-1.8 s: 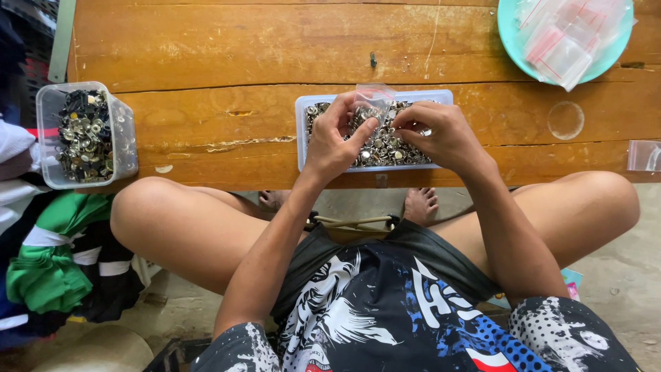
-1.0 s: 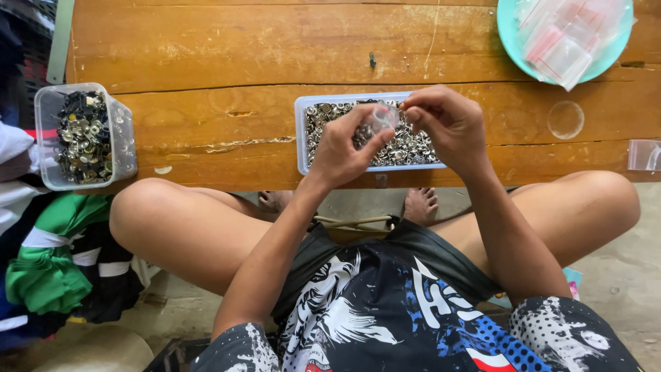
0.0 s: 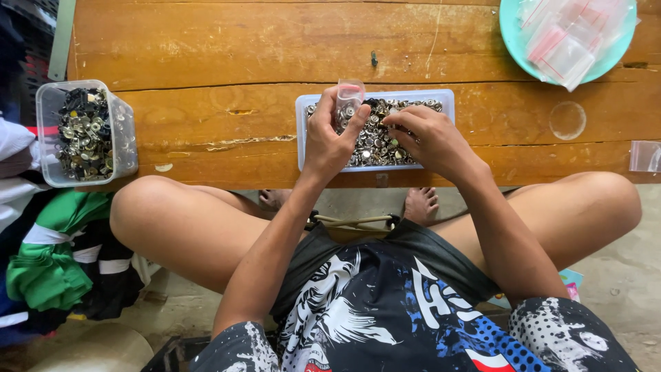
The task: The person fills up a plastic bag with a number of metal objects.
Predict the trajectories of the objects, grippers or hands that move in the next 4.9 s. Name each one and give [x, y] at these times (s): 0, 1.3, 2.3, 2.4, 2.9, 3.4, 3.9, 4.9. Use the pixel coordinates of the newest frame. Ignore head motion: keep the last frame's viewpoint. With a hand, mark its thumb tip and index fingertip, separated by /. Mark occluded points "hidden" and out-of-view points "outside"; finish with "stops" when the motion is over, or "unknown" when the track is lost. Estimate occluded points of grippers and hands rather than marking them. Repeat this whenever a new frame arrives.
small clear zip bag with red stripe: [349, 103] [350, 104] [362, 137] [364, 138] [358, 129] [354, 129] [352, 126] [335, 118]
left hand: [369, 108]/[356, 92] [370, 110]/[359, 96] [383, 139]/[381, 137] [383, 140]/[375, 142] [372, 131]/[364, 140] [365, 133]/[363, 139] [364, 130]/[368, 130] [361, 113]/[353, 100]
right hand: [394, 131]/[383, 122] [390, 131]/[390, 125] [383, 138]/[383, 138] [381, 137]/[381, 136] [372, 136]/[371, 135] [366, 141]/[363, 132] [379, 144]/[372, 129] [354, 143]/[353, 141]

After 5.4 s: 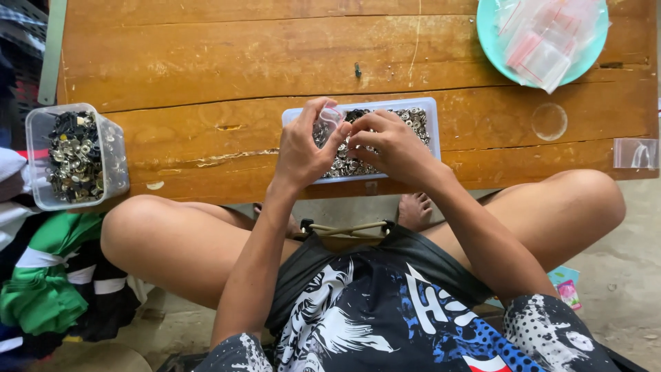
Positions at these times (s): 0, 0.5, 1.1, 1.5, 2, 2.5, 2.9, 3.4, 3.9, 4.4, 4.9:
small clear zip bag with red stripe: [327, 126] [346, 138] [319, 118] [309, 112] [312, 113] [311, 115] [329, 124] [356, 146] [322, 119] [315, 113] [318, 119]
left hand: [351, 125]/[337, 104] [366, 142]/[356, 124] [346, 115]/[330, 99] [332, 111]/[310, 88] [335, 113]/[314, 90] [332, 115]/[314, 93] [357, 128]/[339, 101] [374, 149]/[366, 133] [345, 110]/[331, 99] [340, 108]/[316, 82] [342, 112]/[328, 112]
right hand: [352, 152]/[353, 150] [361, 135]/[356, 129] [364, 132]/[356, 129] [341, 163]/[342, 157] [337, 175]/[335, 174] [326, 171]/[326, 162] [361, 141]/[350, 135] [368, 137]/[363, 129] [357, 139]/[369, 110] [365, 140]/[353, 125] [397, 122]/[387, 123]

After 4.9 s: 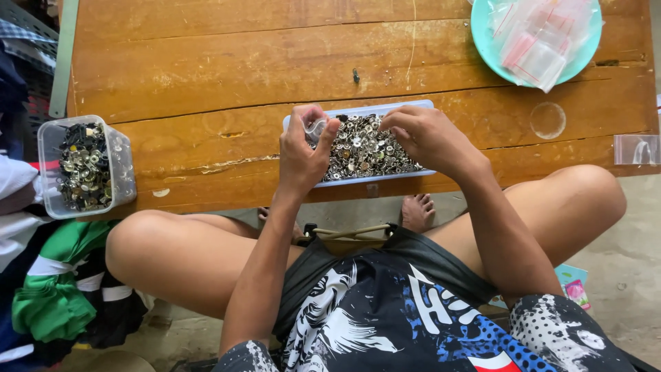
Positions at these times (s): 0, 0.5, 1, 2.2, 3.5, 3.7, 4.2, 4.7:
small clear zip bag with red stripe: [314, 130] [326, 122] [351, 141] [321, 121] [331, 126] [330, 127] [334, 131] [337, 133]
left hand: [337, 122]/[324, 123] [345, 121]/[332, 114] [367, 150]/[363, 137] [330, 115]/[335, 109] [340, 123]/[345, 116] [340, 123]/[346, 117] [349, 129]/[352, 119] [350, 131]/[350, 122]
right hand: [392, 130]/[382, 131] [378, 137]/[373, 132] [371, 136]/[367, 132] [368, 129]/[367, 117] [380, 139]/[377, 130] [371, 141]/[370, 136] [378, 139]/[381, 134] [379, 142]/[373, 141]

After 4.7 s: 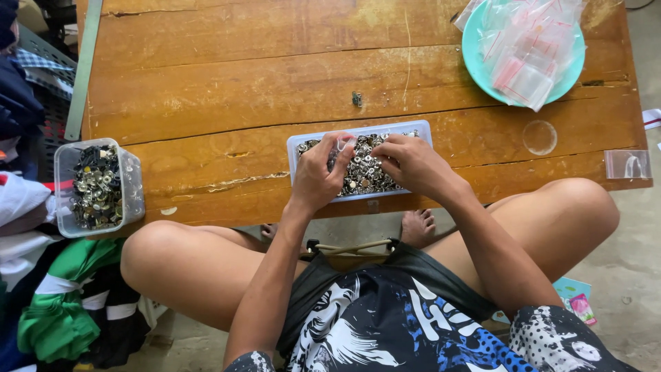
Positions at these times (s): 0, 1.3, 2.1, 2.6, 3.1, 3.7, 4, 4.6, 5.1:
small clear zip bag with red stripe: [340, 150] [350, 151] [346, 150] [364, 165] [354, 166] [362, 154] [361, 157] [360, 156] [358, 148]
left hand: [352, 148]/[353, 139] [361, 152]/[358, 140] [358, 150]/[357, 142] [374, 173]/[368, 154] [368, 169]/[365, 153] [373, 170]/[368, 158] [371, 172]/[363, 163] [373, 176]/[368, 161] [369, 160]/[365, 150]
right hand: [380, 158]/[375, 158] [410, 142]/[395, 143] [392, 153]/[388, 148] [380, 162]/[376, 155] [366, 169]/[361, 161] [377, 150]/[369, 145] [374, 151]/[370, 148] [373, 155]/[370, 148] [376, 145]/[373, 142]

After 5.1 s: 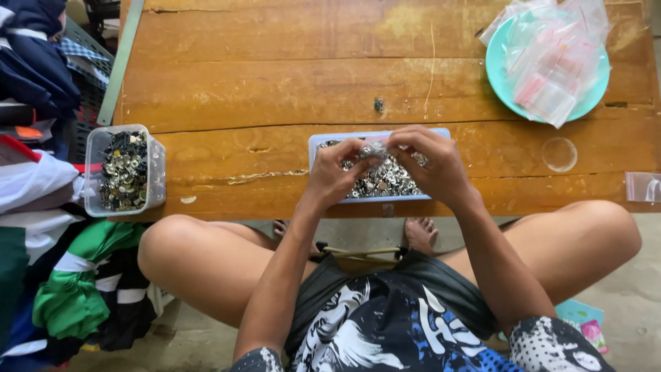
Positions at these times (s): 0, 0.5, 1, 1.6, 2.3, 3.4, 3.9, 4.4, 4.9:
small clear zip bag with red stripe: [372, 151] [356, 146] [349, 148] [366, 154] [360, 155] [348, 152] [356, 153] [370, 167] [350, 154]
left hand: [383, 163]/[379, 153] [380, 155]/[367, 137] [367, 144]/[361, 136] [379, 156]/[375, 145] [370, 159]/[370, 146] [365, 150]/[361, 143] [372, 154]/[364, 144] [385, 169]/[377, 155] [369, 148]/[364, 148]
right hand: [390, 148]/[387, 145] [395, 138]/[388, 127] [385, 172]/[386, 165] [397, 163]/[400, 151] [392, 162]/[390, 153] [385, 150]/[378, 146] [386, 159]/[382, 151] [383, 162]/[383, 157] [385, 155]/[380, 144]

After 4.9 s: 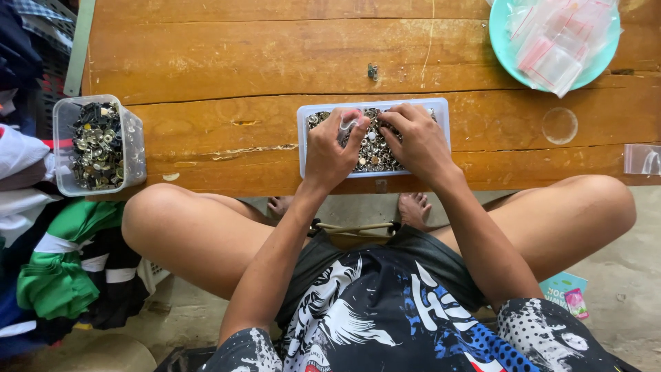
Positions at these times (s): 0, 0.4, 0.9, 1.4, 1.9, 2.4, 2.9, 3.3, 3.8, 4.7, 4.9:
small clear zip bag with red stripe: [348, 127] [354, 128] [371, 142] [351, 126] [351, 127] [350, 128] [352, 128] [354, 130] [368, 138] [371, 130] [370, 131]
left hand: [369, 120]/[363, 120] [376, 122]/[368, 124] [393, 152]/[378, 129] [374, 122]/[363, 124] [372, 121]/[361, 124] [372, 122]/[362, 124] [372, 123]/[362, 125] [375, 124]/[364, 124] [390, 144]/[380, 129] [383, 145]/[381, 132] [384, 143]/[382, 131]
right hand: [384, 129]/[380, 116] [391, 124]/[389, 119] [384, 134]/[381, 129] [399, 132]/[411, 113] [382, 147]/[371, 135] [403, 135]/[393, 130] [376, 135]/[373, 126] [382, 127]/[381, 123] [380, 126]/[376, 125] stops

